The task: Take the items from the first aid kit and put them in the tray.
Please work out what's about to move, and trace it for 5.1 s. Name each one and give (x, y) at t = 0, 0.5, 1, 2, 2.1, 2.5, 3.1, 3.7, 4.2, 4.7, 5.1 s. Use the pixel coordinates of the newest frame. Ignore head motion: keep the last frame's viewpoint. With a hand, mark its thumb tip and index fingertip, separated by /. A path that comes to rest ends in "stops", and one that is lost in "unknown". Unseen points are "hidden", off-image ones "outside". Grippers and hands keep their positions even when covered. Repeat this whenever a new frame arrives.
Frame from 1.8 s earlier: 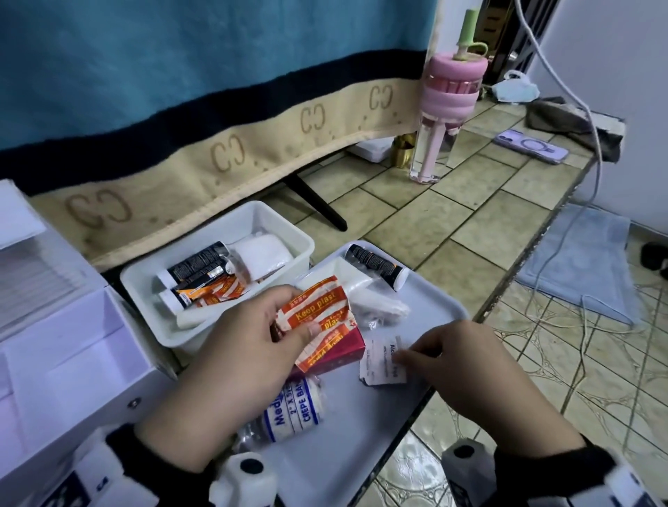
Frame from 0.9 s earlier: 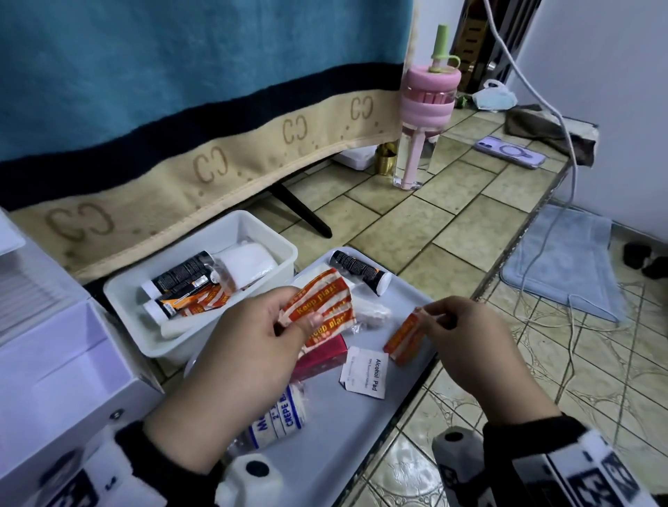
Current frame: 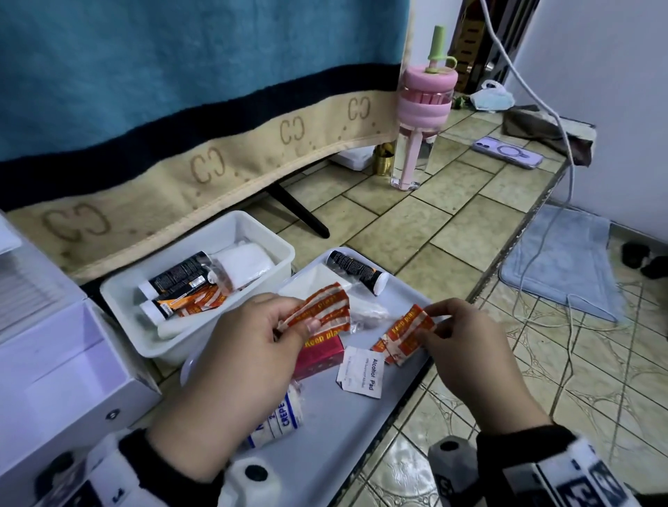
bunch of orange plasters: (318, 314) (333, 332) (324, 313) (401, 331) (400, 332) (386, 341) stops
orange plaster strip: hidden hidden hidden hidden hidden hidden outside outside outside outside (332, 268)
orange double plaster strip: hidden hidden hidden hidden hidden hidden outside outside outside outside (102, 314)
left hand: (320, 313)/(329, 309) (333, 321)/(337, 316) (327, 308)/(326, 303) (321, 325)/(317, 321) (312, 325)/(307, 333) (299, 329)/(296, 327) outside outside outside outside (55, 292)/(26, 299)
right hand: (417, 324)/(420, 311) (351, 322)/(354, 332) (415, 307)/(421, 302) (410, 307)/(411, 308) (409, 301)/(411, 301) (385, 309)/(389, 295) outside outside outside outside (340, 261)/(344, 249)

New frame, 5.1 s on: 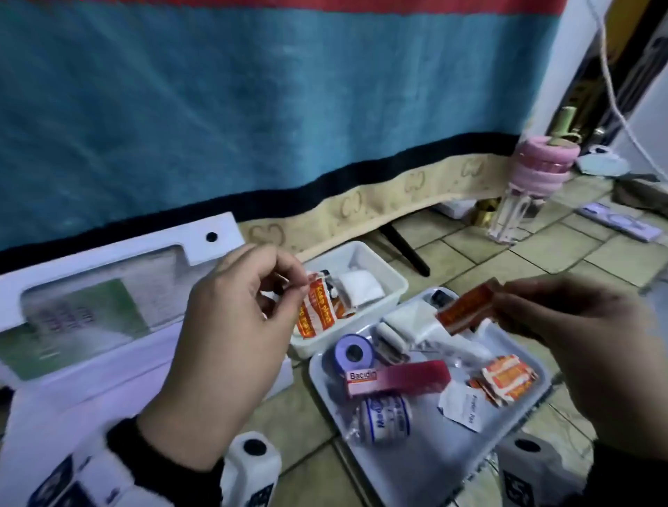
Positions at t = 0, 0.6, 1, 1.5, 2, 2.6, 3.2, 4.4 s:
orange plaster strip: (469, 306) (501, 378) (503, 371) (480, 376) hidden hidden hidden hidden
orange double plaster strip: (315, 306) (429, 363) (440, 359) (451, 372) (476, 369) (506, 353) hidden hidden
green first aid guide: (78, 326) (78, 326) (78, 326) (78, 326) (78, 326) (78, 326) (78, 326) (107, 316)
left hand: (305, 286)/(308, 289) (424, 334)/(445, 344) (428, 335)/(438, 335) (440, 351)/(455, 353) (464, 349)/(474, 340) (394, 333)/(401, 324) (131, 352)/(115, 310) (53, 307)/(64, 317)
right hand: (491, 303)/(501, 294) (528, 374)/(535, 375) (506, 355)/(518, 358) (471, 384)/(477, 365) (476, 377)/(469, 377) (501, 351)/(514, 364) (220, 321)/(221, 292) (188, 295)/(160, 284)

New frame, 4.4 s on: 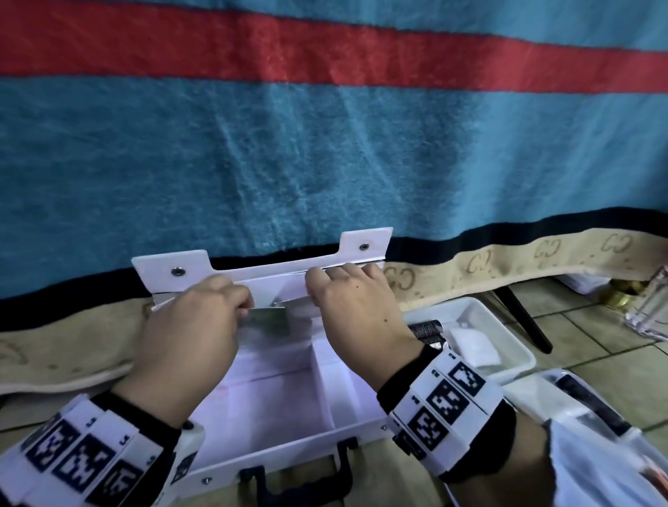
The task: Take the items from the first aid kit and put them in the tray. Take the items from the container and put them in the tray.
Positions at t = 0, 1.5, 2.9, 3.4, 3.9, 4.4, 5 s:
green first aid guide: (261, 322) (501, 374) (601, 391) outside (612, 405) (641, 440) (641, 440)
white printed paper sheet: (305, 314) (643, 400) (640, 411) stops
left hand: (241, 309)/(247, 320) (523, 387)/(535, 388) (590, 417)/(615, 405) (557, 408)/(577, 392) (558, 417)/(594, 402) (496, 407)/(517, 392) (404, 430)/(371, 400)
right hand: (339, 323)/(320, 308) outside (656, 392)/(620, 366) outside (624, 419)/(606, 400) (626, 412)/(615, 388) (486, 349)/(477, 334)

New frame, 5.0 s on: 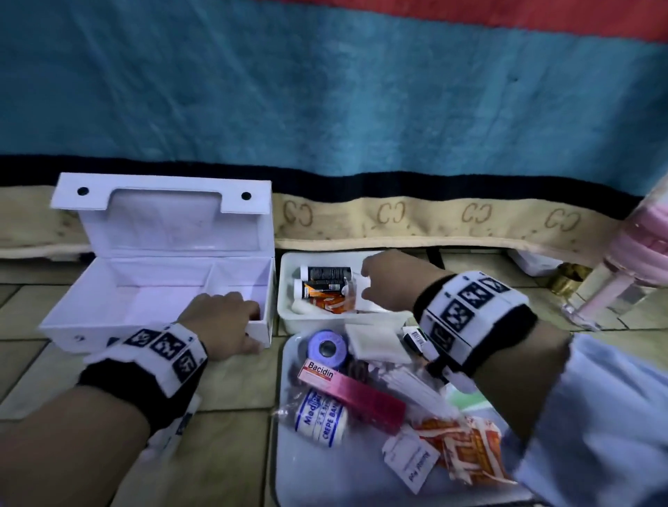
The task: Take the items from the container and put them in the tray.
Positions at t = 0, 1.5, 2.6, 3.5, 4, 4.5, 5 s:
white gauze packet: (365, 293) (387, 342) stops
white pill blister pack: hidden (356, 290) (449, 338) (458, 345) (464, 349) stops
white bandage roll: (310, 308) (310, 308) (310, 308) (307, 306) (336, 487) (341, 470) (341, 470)
black tube with white cap: (322, 290) (322, 290) (322, 290) (322, 290) (322, 290) (322, 290) (306, 290)
right hand: (361, 289)/(367, 279) (363, 301)/(339, 306) (462, 356)/(454, 350) (301, 294)/(326, 320) (371, 476)/(362, 491) (371, 400)/(385, 399) (323, 284)/(316, 281)

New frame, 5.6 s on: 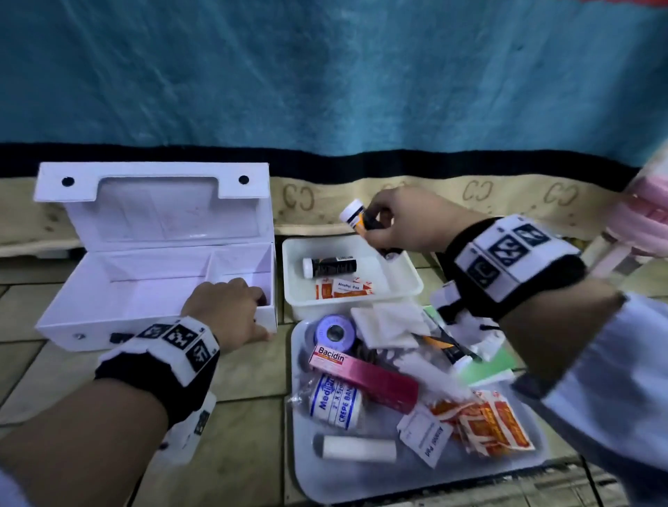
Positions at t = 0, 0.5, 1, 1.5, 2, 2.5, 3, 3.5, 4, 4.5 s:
black tube with white cap: (368, 227) (470, 327) (456, 332) stops
black tube with white cap: (330, 267) (330, 267) (330, 267) (332, 272) (456, 278) (466, 312) (469, 318) stops
orange double plaster strip: hidden hidden hidden hidden (353, 289) (353, 289) (353, 289) (341, 290) (388, 255) (518, 410)
right hand: (364, 235)/(371, 229) (462, 329)/(469, 328) (414, 269)/(411, 269) (347, 291)/(337, 289) (463, 301)/(454, 298) (470, 333)/(476, 320) (399, 276)/(390, 278) (355, 283)/(350, 285) (388, 247)/(394, 247) (531, 413)/(539, 425)

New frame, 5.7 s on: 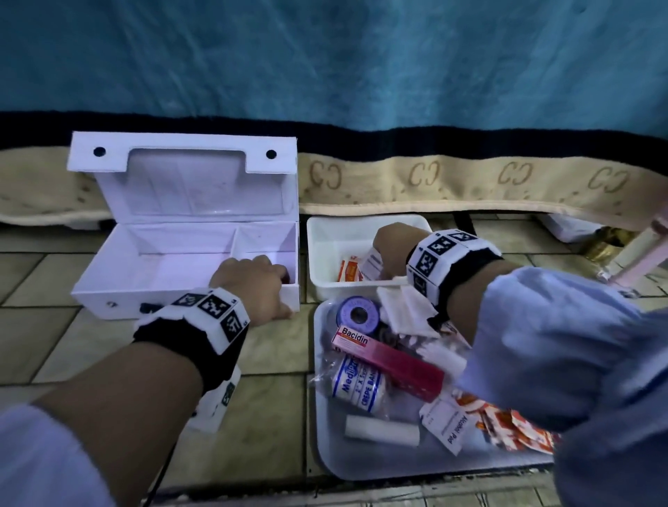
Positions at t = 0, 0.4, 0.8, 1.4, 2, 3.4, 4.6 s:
white alcohol pad sachet: (372, 266) (417, 268) (457, 425) (445, 424) stops
orange plaster strip: hidden (374, 268) (374, 268) (374, 268) (371, 264) (519, 393) (519, 393)
orange plaster strip: hidden hidden hidden hidden hidden (366, 268) (371, 223)
right hand: (389, 280)/(398, 262) (424, 255)/(431, 258) (462, 399)/(463, 389) (408, 246)/(406, 243) (379, 261)/(376, 253) (471, 288)/(495, 300) (371, 215)/(366, 218)

